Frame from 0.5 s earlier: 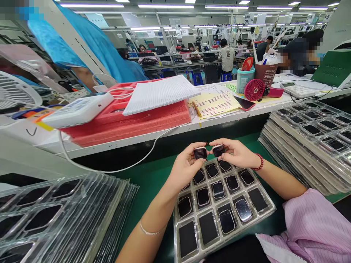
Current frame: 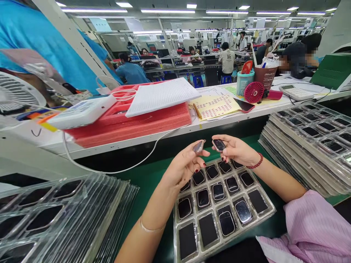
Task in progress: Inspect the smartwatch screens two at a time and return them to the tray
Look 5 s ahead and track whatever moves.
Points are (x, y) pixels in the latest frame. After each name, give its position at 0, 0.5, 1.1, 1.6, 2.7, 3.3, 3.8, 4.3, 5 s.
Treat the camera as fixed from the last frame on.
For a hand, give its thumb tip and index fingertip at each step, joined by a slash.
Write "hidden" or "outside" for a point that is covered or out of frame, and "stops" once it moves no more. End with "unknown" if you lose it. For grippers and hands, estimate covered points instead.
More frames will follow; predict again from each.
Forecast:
square smartwatch body: (199, 147) (199, 149) (203, 154) (203, 155) (203, 156) (204, 156) (199, 164) (196, 157) (194, 150)
square smartwatch body: (219, 145) (219, 145) (220, 150) (221, 150) (220, 151) (221, 151) (222, 150) (212, 157) (215, 214)
left hand: (199, 150)/(204, 142) (200, 152)/(203, 141) (208, 157)/(207, 146) (210, 157)/(209, 148) (211, 157)/(210, 151) (210, 160)/(211, 149) (192, 173)/(210, 158) unknown
right hand: (222, 150)/(212, 139) (221, 148)/(214, 141) (218, 157)/(212, 148) (219, 156)/(213, 147) (219, 156)/(213, 149) (220, 157)/(213, 150) (221, 152)/(214, 144) (216, 154)/(206, 151) unknown

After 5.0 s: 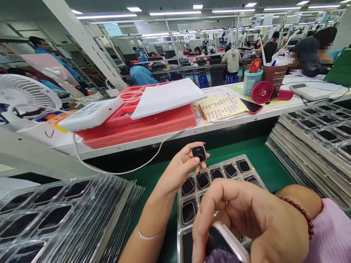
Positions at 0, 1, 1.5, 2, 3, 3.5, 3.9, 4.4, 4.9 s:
square smartwatch body: (199, 153) (203, 159) (200, 159) (196, 159) (202, 152) (204, 156) (206, 159) (206, 157) (203, 158)
square smartwatch body: (225, 247) (222, 154) (223, 151) (225, 147) (220, 150) (220, 152) stops
left hand: (205, 157)/(203, 144) (210, 154)/(210, 152) unknown

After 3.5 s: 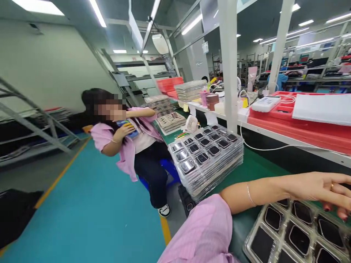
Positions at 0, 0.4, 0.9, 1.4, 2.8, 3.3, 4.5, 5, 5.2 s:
square smartwatch body: outside outside outside (338, 193) (263, 238) stops
square smartwatch body: outside outside outside outside hidden (285, 262) stops

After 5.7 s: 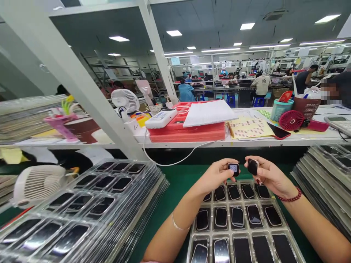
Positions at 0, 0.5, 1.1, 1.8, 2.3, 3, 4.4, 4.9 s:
right hand: (255, 170)/(246, 159) (251, 168)/(243, 158) (249, 171)/(241, 159) (250, 163)/(243, 160) (248, 170)/(242, 162) (246, 172)/(241, 168) (249, 171)/(241, 162) (250, 174)/(240, 160)

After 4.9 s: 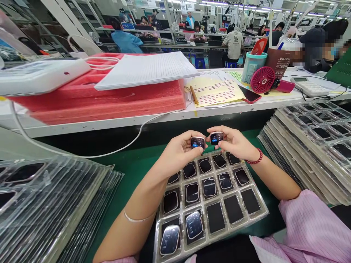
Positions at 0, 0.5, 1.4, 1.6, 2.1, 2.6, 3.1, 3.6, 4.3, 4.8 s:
left hand: (207, 149)/(206, 140) (204, 138)/(206, 134) (206, 150)/(208, 137) (206, 146)/(207, 138) stops
right hand: (219, 146)/(207, 131) (217, 136)/(209, 132) (218, 148)/(208, 131) (216, 145)/(208, 134) (213, 145)/(206, 142) (212, 144)/(204, 140) (212, 144)/(203, 141) (210, 148)/(203, 140) stops

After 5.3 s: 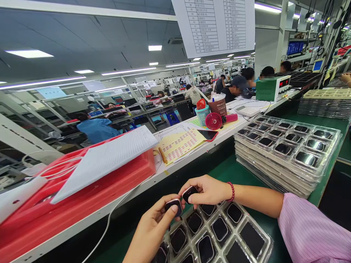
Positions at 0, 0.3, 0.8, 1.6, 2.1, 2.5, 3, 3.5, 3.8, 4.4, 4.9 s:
square smartwatch body: (173, 207) (173, 207) (173, 207) (173, 207) (174, 207) (173, 208) (171, 206) (169, 200) (170, 201) stops
left hand: (181, 201)/(180, 198) (181, 202)/(180, 198) (181, 202)/(180, 198) (180, 201)/(180, 198) (181, 201)/(181, 198) (181, 202)/(181, 198) (178, 201)/(180, 198) (178, 205)/(175, 186) (179, 203)/(178, 191) stops
right hand: (187, 202)/(179, 198) (187, 203)/(179, 198) (187, 202)/(178, 198) (188, 202)/(178, 198) (188, 202)/(178, 198) (188, 202)/(178, 199) (188, 203)/(178, 198) (196, 194)/(181, 182) (194, 196)/(181, 187) stops

